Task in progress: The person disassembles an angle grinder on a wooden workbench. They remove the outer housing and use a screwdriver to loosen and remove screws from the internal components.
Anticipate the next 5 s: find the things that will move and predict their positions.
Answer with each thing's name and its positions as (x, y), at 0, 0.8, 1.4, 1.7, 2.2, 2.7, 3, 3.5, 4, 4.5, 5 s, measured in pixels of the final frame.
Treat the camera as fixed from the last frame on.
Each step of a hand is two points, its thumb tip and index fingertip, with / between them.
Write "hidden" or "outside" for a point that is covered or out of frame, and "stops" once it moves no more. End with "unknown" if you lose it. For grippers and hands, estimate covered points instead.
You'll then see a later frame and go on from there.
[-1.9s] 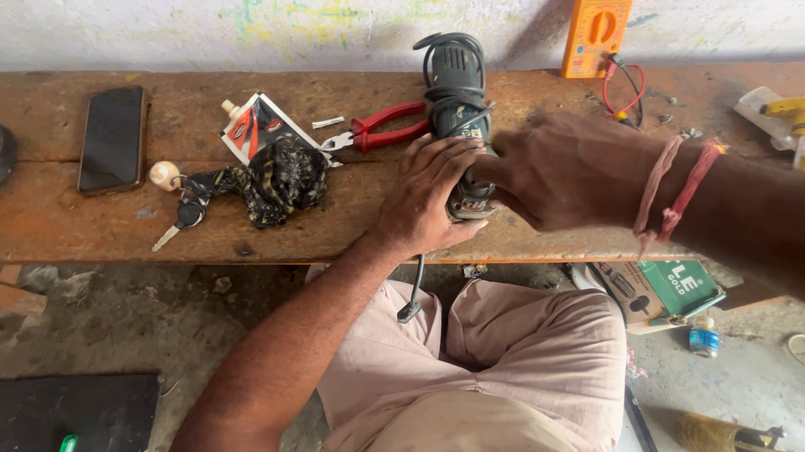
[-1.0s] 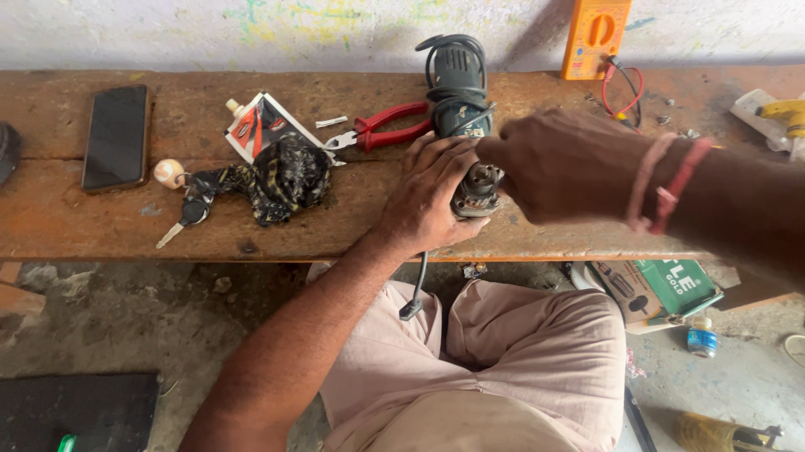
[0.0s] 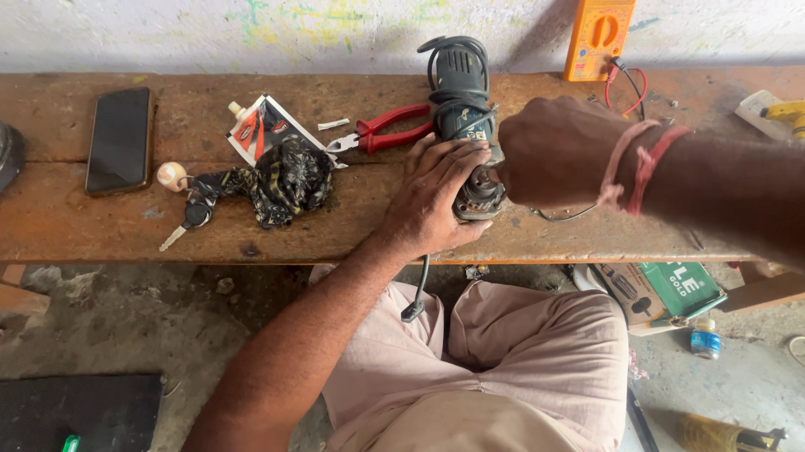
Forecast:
right hand: (508, 181)/(546, 180) (510, 200)/(487, 179) (527, 184)/(524, 172) (516, 188)/(509, 165) (516, 183)/(502, 163) (520, 179)/(515, 170) (506, 192)/(487, 175) (499, 200)/(495, 178) (516, 194)/(493, 172) (514, 188)/(502, 169) (526, 180)/(518, 164)

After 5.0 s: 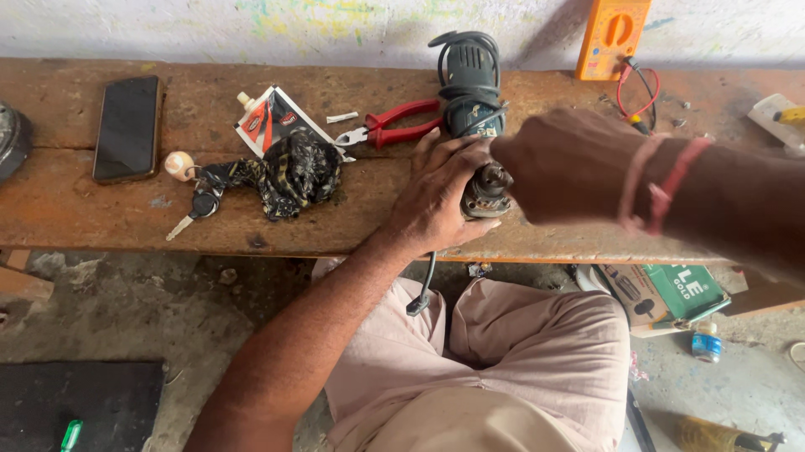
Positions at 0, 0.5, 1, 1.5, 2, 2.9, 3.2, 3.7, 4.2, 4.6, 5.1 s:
dark green corded angle grinder: (474, 123) (471, 126) (480, 129) (482, 128) (487, 129) (487, 135) (491, 134) (492, 127) (496, 128) (490, 135) (501, 136)
small blue-handled screwdriver: hidden hidden hidden (528, 200) (511, 163) (485, 109) (489, 115) (489, 116) (489, 120) (491, 118) (517, 105)
left hand: (491, 225)/(491, 149) (489, 232)/(490, 160) (492, 204)/(512, 182) (515, 217)/(501, 166) (502, 201)/(522, 174) (534, 202)/(509, 171) (520, 212)/(503, 177) (526, 188)/(481, 180) (521, 216)/(493, 173) (523, 193)/(469, 188) (492, 157)/(491, 141)
right hand: (533, 181)/(526, 165) (512, 184)/(544, 183) (538, 198)/(496, 174) (526, 191)/(555, 161) (531, 194)/(524, 168) (502, 116)/(500, 98) (497, 125)/(502, 109) (499, 127)/(503, 110) (500, 128)/(503, 111) (497, 129)/(504, 109) (525, 113)/(531, 104)

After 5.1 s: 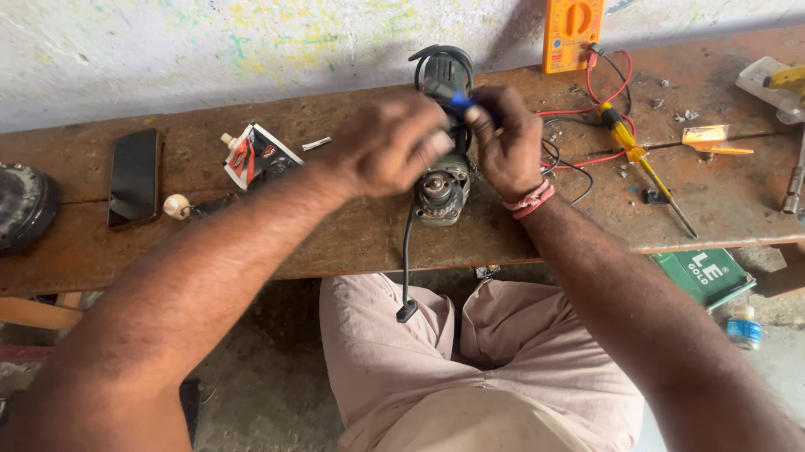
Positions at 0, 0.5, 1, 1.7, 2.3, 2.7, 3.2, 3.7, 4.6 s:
dark green corded angle grinder: (450, 133) (443, 134) (414, 144) (387, 193) (391, 204) (392, 212) stops
small blue-handled screwdriver: (460, 100) (520, 86) (504, 95) (484, 112) (525, 96) (509, 197) (494, 182) (498, 181) (487, 184)
left hand: (440, 155)/(438, 139) (410, 155)/(469, 143) (415, 183)/(442, 123) (418, 210)/(392, 180) (436, 219)/(395, 161) (435, 219)/(414, 129) (438, 217)/(421, 128) (436, 214)/(422, 126) (437, 209)/(422, 122)
right hand: (469, 108)/(475, 97) (524, 90)/(535, 75) (511, 96)/(519, 76) (483, 116)/(487, 98) (526, 97)/(531, 87) (522, 205)/(526, 194) (502, 192)/(502, 181) (506, 192)/(508, 180) (494, 203)/(500, 193)

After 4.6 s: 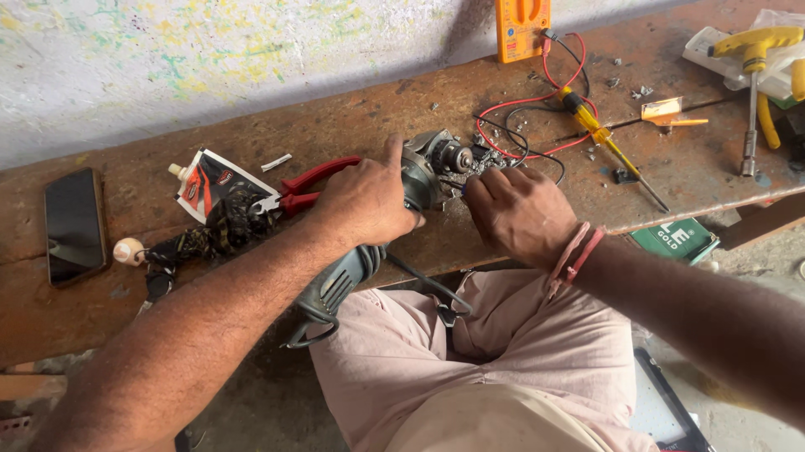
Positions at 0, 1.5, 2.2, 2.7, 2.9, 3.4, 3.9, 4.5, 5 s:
small blue-handled screwdriver: (465, 190) (473, 187) (467, 183) (475, 187) (467, 184) (464, 180) (469, 186) (492, 181) (483, 177)
right hand: (476, 208)/(481, 197) (470, 191)/(483, 173) (474, 193)/(485, 180) (475, 194)/(485, 173) (467, 193)/(485, 186) (469, 197)/(480, 188) (477, 200)/(484, 177) (494, 188)/(501, 175) (453, 180)/(457, 141)

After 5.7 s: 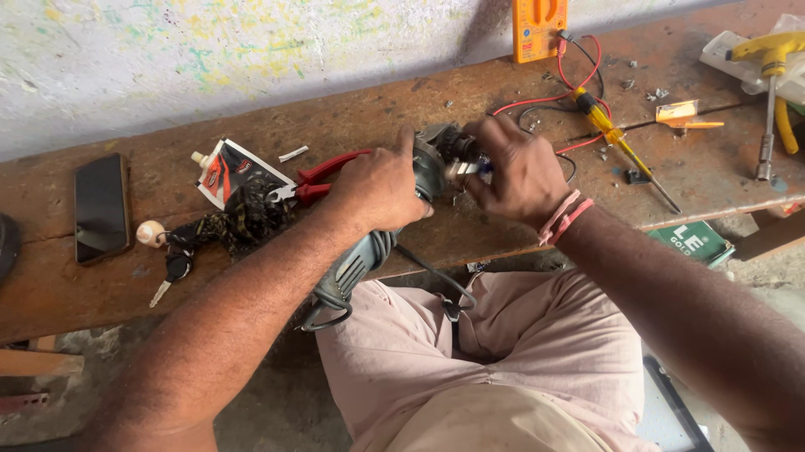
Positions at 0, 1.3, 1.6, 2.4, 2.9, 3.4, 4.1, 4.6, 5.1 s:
small blue-handled screwdriver: (483, 166) (498, 148) (497, 146) (496, 138) (498, 147) (497, 143) (502, 143) (497, 148) (496, 165)
left hand: (427, 211)/(401, 127) (450, 202)/(408, 127) (450, 202)/(412, 129) (451, 201)/(411, 135) (451, 202)/(411, 135) (449, 203)/(411, 140) (449, 200)/(413, 139) (448, 202)/(407, 135) (446, 203)/(411, 144)
right hand: (467, 174)/(480, 140) (506, 159)/(506, 142) (505, 157)/(509, 142) (519, 157)/(503, 130) (499, 153)/(505, 133) (495, 141)/(503, 134) (498, 145)/(504, 126) (484, 133)/(490, 124) (500, 155)/(492, 145)

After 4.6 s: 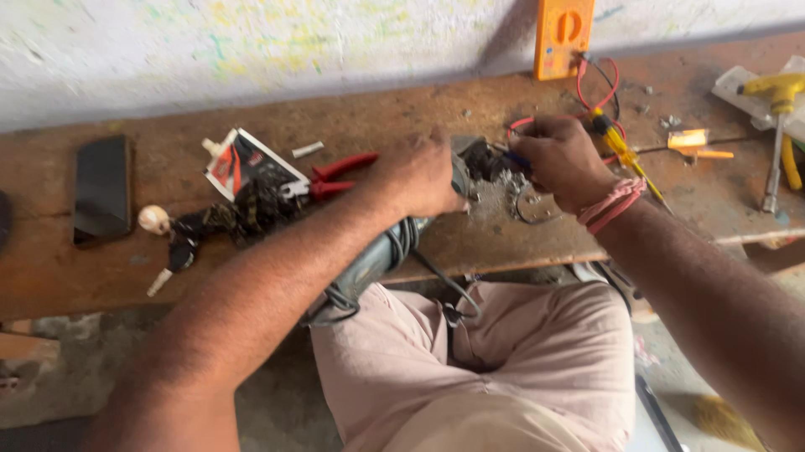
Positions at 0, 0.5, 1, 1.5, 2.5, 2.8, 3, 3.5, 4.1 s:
small blue-handled screwdriver: (516, 158) (515, 175) (515, 193) (514, 213) (491, 193) (483, 188) (478, 183) (495, 195) (497, 196)
left hand: (464, 208)/(428, 139) (462, 209)/(431, 148) (461, 211)/(430, 150) (461, 203)/(430, 122) stops
right hand: (505, 143)/(510, 135) (520, 166)/(513, 155) (506, 143)/(514, 154) (506, 216)/(512, 203) (498, 214)/(493, 198) (490, 201)/(497, 190) (492, 205)/(496, 194) (495, 205)/(507, 188) (496, 201)/(508, 185)

